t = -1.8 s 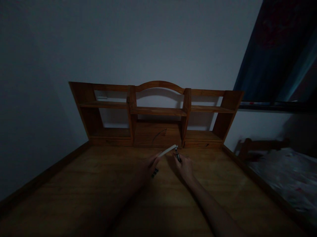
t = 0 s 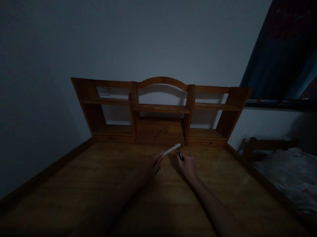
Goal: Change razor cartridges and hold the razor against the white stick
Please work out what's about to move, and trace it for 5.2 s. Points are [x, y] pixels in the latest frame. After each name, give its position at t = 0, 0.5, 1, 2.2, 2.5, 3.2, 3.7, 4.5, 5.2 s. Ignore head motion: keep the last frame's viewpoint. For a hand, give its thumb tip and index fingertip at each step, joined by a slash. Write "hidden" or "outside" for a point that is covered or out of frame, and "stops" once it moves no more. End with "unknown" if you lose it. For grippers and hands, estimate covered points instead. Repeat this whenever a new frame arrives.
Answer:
white toothbrush-like stick: [169, 151] [168, 149] [166, 147] [167, 148] [168, 150] [169, 151] [169, 151] [162, 146] [167, 149]
left hand: [162, 157]/[165, 151] [161, 156]/[164, 153] [160, 155]/[162, 151] [160, 155]/[163, 151] [161, 156]/[164, 150] [163, 158]/[166, 151] [163, 158]/[166, 151] [157, 151]/[159, 149] [160, 154]/[163, 151]
right hand: [176, 153]/[177, 159] [176, 153]/[177, 159] [175, 153]/[177, 159] [175, 154]/[176, 163] [176, 155]/[178, 166] [176, 154]/[178, 165] [176, 154]/[178, 166] [178, 154]/[175, 151] [180, 154]/[177, 152]

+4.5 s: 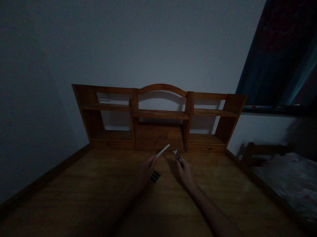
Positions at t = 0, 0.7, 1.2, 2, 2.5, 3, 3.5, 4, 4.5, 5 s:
white toothbrush-like stick: [161, 152] [167, 156] [166, 155] [164, 154] stops
right hand: [178, 161]/[175, 157] [180, 160]/[177, 158] [181, 162]/[181, 163] [180, 163]/[181, 164] [181, 162]/[181, 162] [180, 160]/[179, 166] stops

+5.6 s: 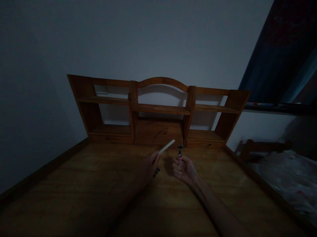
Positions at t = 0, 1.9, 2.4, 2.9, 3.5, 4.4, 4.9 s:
white toothbrush-like stick: [165, 148] hidden [160, 145] [156, 145] [163, 146] [163, 147] hidden

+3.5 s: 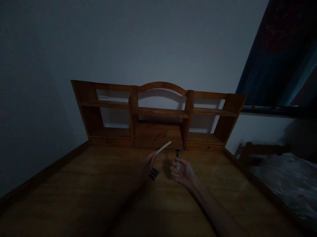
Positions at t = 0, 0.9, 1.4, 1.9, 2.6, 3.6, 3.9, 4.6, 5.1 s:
white toothbrush-like stick: [162, 148] [162, 150] hidden hidden [156, 158] stops
silver and black razor handle: [177, 157] [177, 157] [179, 156] [187, 155] [187, 156] [186, 155] [186, 155] [168, 164] [169, 164]
dark razor cartridge: [154, 174] [154, 174] [154, 174] [154, 174] [154, 174] [154, 174] [159, 161] stops
right hand: [176, 159]/[178, 166] [176, 160]/[178, 166] [178, 158]/[180, 164] [184, 156]/[187, 162] [184, 156]/[186, 162] [183, 156]/[187, 162] [182, 156]/[185, 162] [167, 165]/[170, 169] [167, 164]/[169, 169]

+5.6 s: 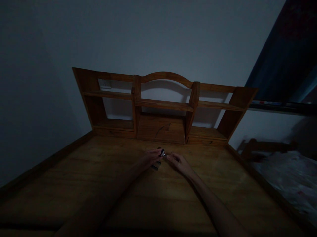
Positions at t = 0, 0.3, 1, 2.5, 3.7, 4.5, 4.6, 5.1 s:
right hand: [168, 157]/[169, 162] [169, 157]/[172, 166] [169, 158]/[174, 166] [168, 157]/[170, 167] [168, 160]/[170, 168] [169, 156]/[171, 168] [170, 156]/[170, 167] [170, 157]/[168, 156]

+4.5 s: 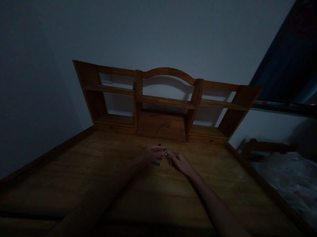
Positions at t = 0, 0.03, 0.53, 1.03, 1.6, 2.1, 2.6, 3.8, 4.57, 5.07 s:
silver and black razor handle: [170, 155] [170, 155] [170, 151] [171, 148] [170, 150] [182, 142] [182, 145] [182, 145] [184, 144] [181, 143]
dark razor cartridge: [164, 151] [164, 151] [161, 145] [162, 144] [160, 146] [182, 133] [188, 135] [189, 136] [188, 135] [183, 134]
left hand: [164, 153]/[164, 149] [164, 152]/[164, 149] [161, 146]/[160, 143] [158, 142]/[161, 145] [157, 144]/[161, 147] [146, 137]/[158, 145] stops
right hand: [170, 153]/[171, 164] [170, 153]/[171, 164] [170, 154]/[169, 153] [173, 152]/[170, 150] [172, 153]/[168, 150] [179, 151]/[178, 145] [178, 146]/[179, 146] [183, 145]/[177, 151] [182, 147]/[181, 146] [177, 147]/[179, 148]

